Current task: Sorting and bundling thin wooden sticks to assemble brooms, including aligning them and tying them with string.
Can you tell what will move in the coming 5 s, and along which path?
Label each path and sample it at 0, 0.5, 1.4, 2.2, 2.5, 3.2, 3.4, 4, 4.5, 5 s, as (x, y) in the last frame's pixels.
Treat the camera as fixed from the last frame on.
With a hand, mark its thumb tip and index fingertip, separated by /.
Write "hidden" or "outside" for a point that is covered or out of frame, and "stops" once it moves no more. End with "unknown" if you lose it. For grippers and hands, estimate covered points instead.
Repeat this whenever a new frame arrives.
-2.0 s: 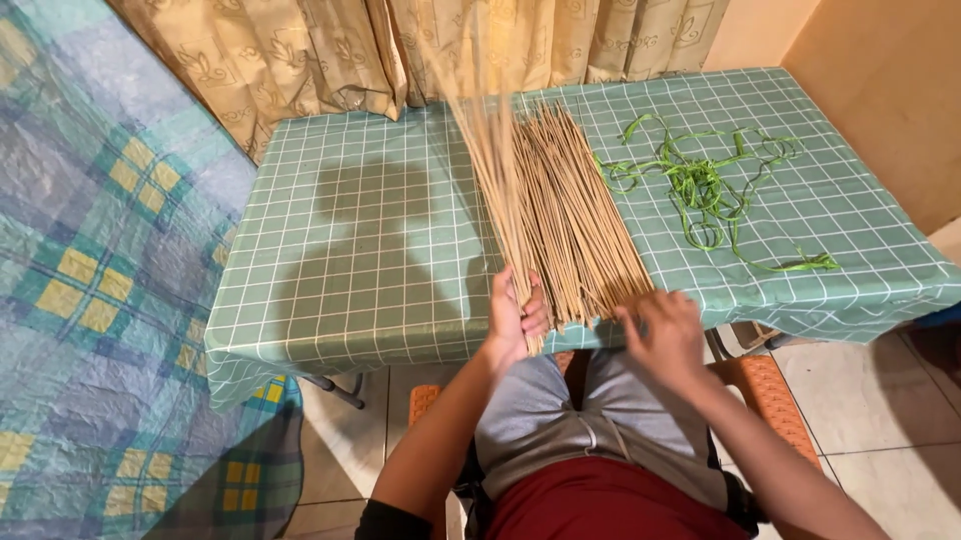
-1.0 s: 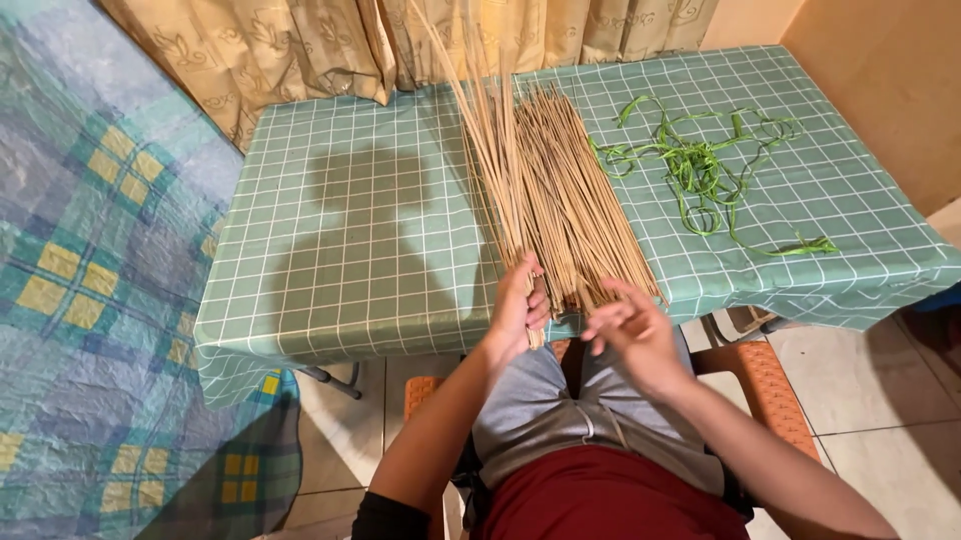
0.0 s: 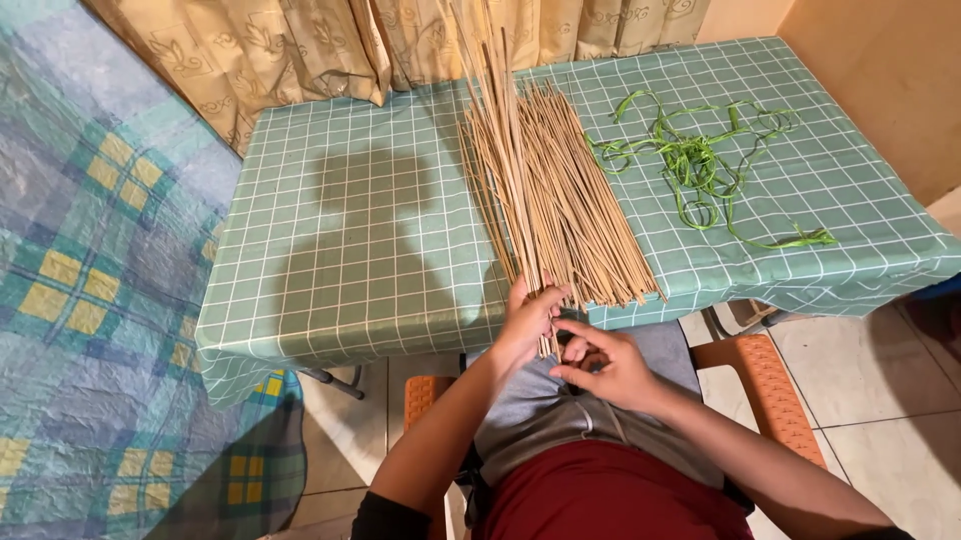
bundle of thin wooden sticks: (510, 180) (510, 177) (496, 178) (485, 173) (479, 171) (472, 171) (473, 170) (468, 170) (481, 182) (449, 175)
single thin wooden stick: hidden hidden hidden (619, 202) (621, 188) (619, 180) hidden hidden hidden hidden
left hand: (559, 286)/(545, 285) (566, 285)/(551, 286) (553, 270)/(542, 278) (543, 267)/(524, 272) (538, 265)/(519, 271) (532, 256)/(518, 270) (533, 251)/(528, 268) (523, 247)/(520, 260) (530, 245)/(524, 262) (496, 237)/(495, 257)
right hand: (553, 373)/(557, 323) (555, 371)/(554, 331) (573, 336)/(573, 321) (645, 266)/(646, 266) (667, 266)/(662, 255) (635, 281)/(625, 274) (589, 299)/(580, 294) (540, 331)/(538, 318) (533, 336)/(551, 323) (551, 354)/(556, 374)

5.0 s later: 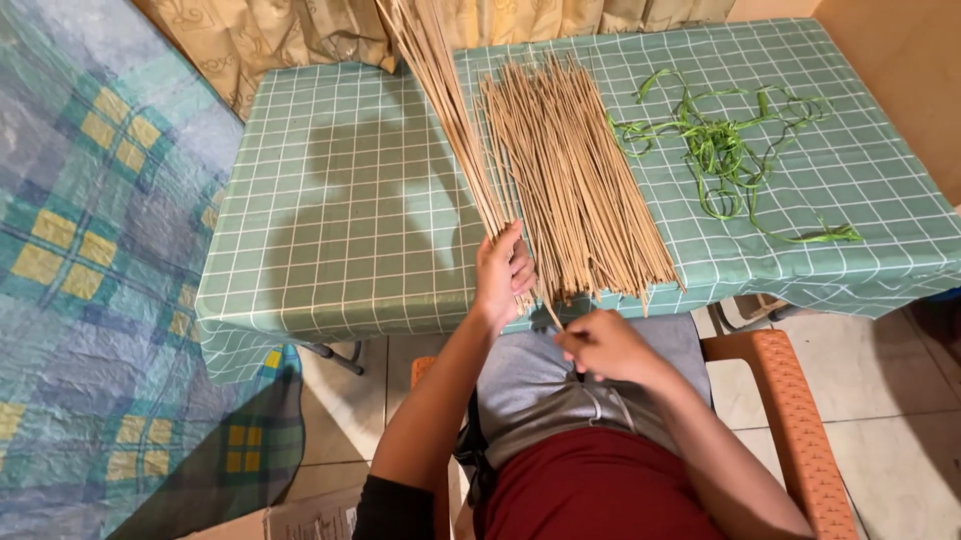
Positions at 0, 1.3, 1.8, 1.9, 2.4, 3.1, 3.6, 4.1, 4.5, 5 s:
bundle of thin wooden sticks: (468, 150) (478, 150) (470, 146) (472, 146) (485, 147) (443, 151) (472, 147) stops
left hand: (515, 218)/(512, 240) (532, 227)/(519, 262) (529, 226)/(515, 257) (530, 227)/(517, 256) (543, 227)/(532, 254) (499, 212)/(505, 253) (535, 218)/(530, 262) (529, 228)/(524, 269) (530, 224)/(524, 265) (543, 230)/(526, 249)
right hand: (564, 342)/(568, 363) (543, 300)/(555, 290) (601, 264)/(597, 231) (617, 249)/(618, 219) (545, 313)/(543, 286) (527, 357)/(533, 308) (554, 276)/(559, 265) (587, 241)/(589, 227) (626, 234)/(609, 201) (544, 297)/(537, 269)

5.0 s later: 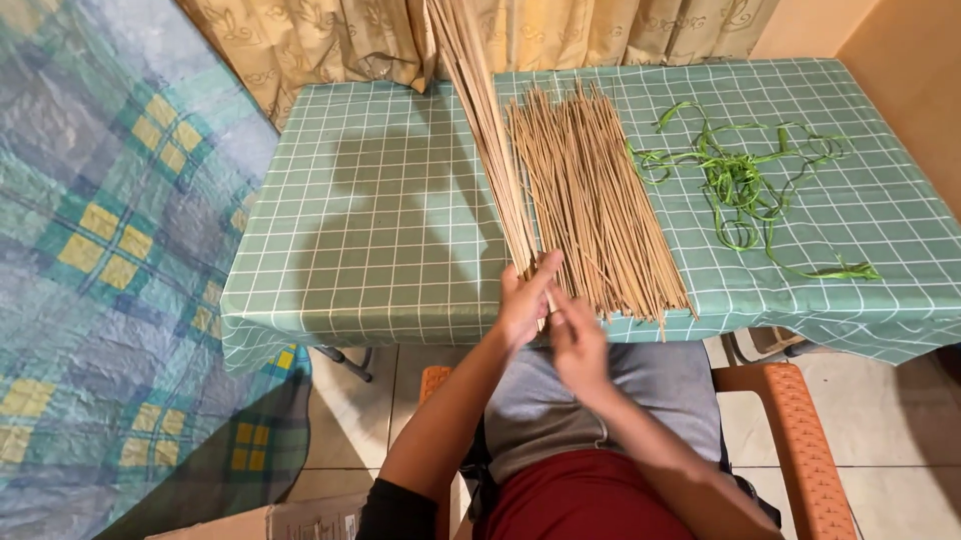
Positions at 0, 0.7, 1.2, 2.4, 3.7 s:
bundle of thin wooden sticks: (495, 162) (440, 177) (411, 190) (445, 176) (458, 167)
left hand: (558, 251)/(541, 268) (503, 229)/(513, 268) (504, 232)/(496, 271) (545, 255)/(519, 275) (540, 247)/(527, 273)
right hand: (556, 316)/(550, 288) (538, 322)/(557, 309) (579, 322)/(554, 301) (624, 308)/(636, 249) (928, 167)/(918, 160)

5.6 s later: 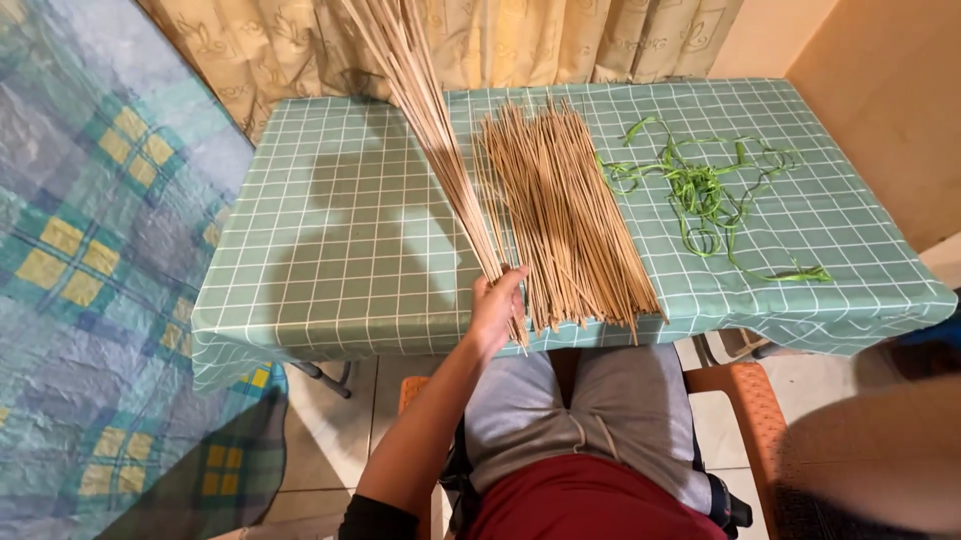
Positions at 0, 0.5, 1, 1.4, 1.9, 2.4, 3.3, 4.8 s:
bundle of thin wooden sticks: (447, 168) (451, 156) (478, 175) (472, 173) (473, 182) (472, 176) (435, 172) (473, 181)
single thin wooden stick: hidden hidden hidden (567, 227) (587, 256) (696, 229) hidden hidden
left hand: (525, 269)/(514, 282) (528, 270)/(513, 287) (530, 254)/(522, 293) (523, 248)/(516, 282) (524, 250)/(514, 280) (522, 255)/(512, 284) (505, 257)/(513, 265) (523, 266)/(517, 295)
right hand: (847, 195)/(851, 160) (562, 294)/(570, 281) (587, 294)/(588, 253) (597, 306)/(593, 282) (641, 286)/(649, 283) (754, 249)/(756, 261) (528, 308)/(528, 309) (609, 288)/(619, 283)

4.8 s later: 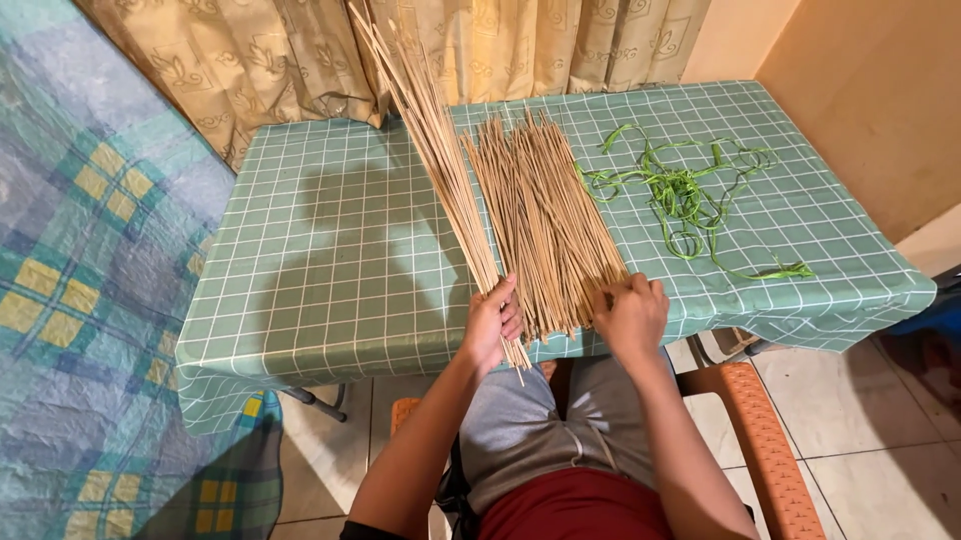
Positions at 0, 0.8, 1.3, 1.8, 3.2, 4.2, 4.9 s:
bundle of thin wooden sticks: (453, 195) (450, 189) (393, 201) (393, 237) (426, 194) (432, 188) (442, 202)
left hand: (509, 277)/(505, 306) (499, 262)/(512, 290) (491, 257)/(496, 288) (506, 275)/(495, 316) (506, 273)/(495, 309) (515, 280)/(505, 310) (520, 272)/(521, 310)
right hand: (597, 293)/(606, 288) (584, 300)/(581, 304) (516, 337)/(516, 340) (565, 324)/(546, 325) (594, 297)/(592, 272) (511, 333)/(506, 320) (539, 325)/(525, 317)

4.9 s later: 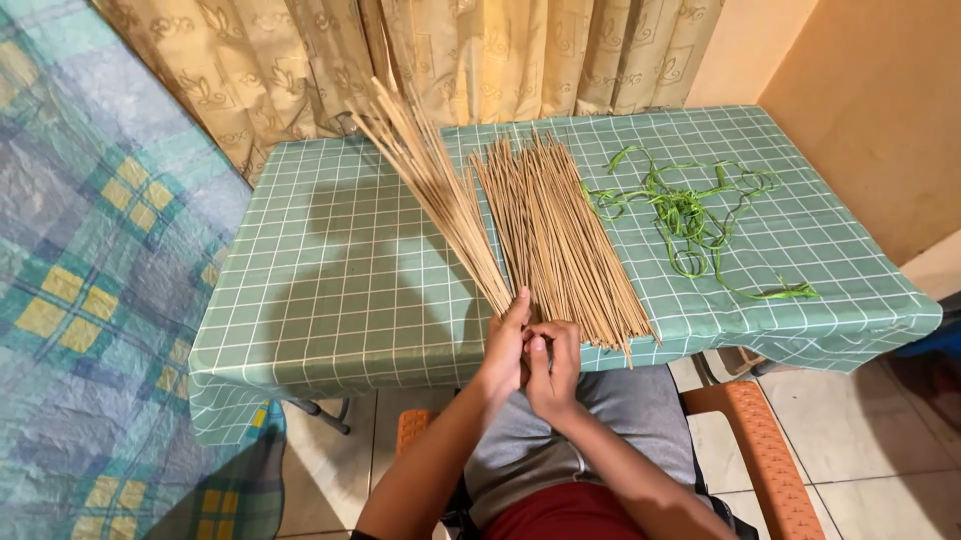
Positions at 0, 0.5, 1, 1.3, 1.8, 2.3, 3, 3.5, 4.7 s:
bundle of thin wooden sticks: (453, 218) (458, 218) (470, 212) (473, 213) (473, 212) (465, 203) (452, 208) (475, 209) (466, 206)
left hand: (528, 287)/(529, 324) (533, 281)/(526, 318) (527, 289)/(515, 314) (528, 290)/(514, 314) (525, 284)/(521, 313) (526, 288)/(520, 311) (523, 277)/(509, 316) (506, 277)/(521, 309) (472, 281)/(513, 309)
right hand: (546, 338)/(532, 331) (538, 324)/(531, 332) (574, 320)/(578, 301) (574, 322)/(581, 298) (564, 320)/(564, 308) (508, 357)/(526, 348) (517, 383)/(525, 348) (516, 377)/(529, 334) (600, 295)/(607, 247)

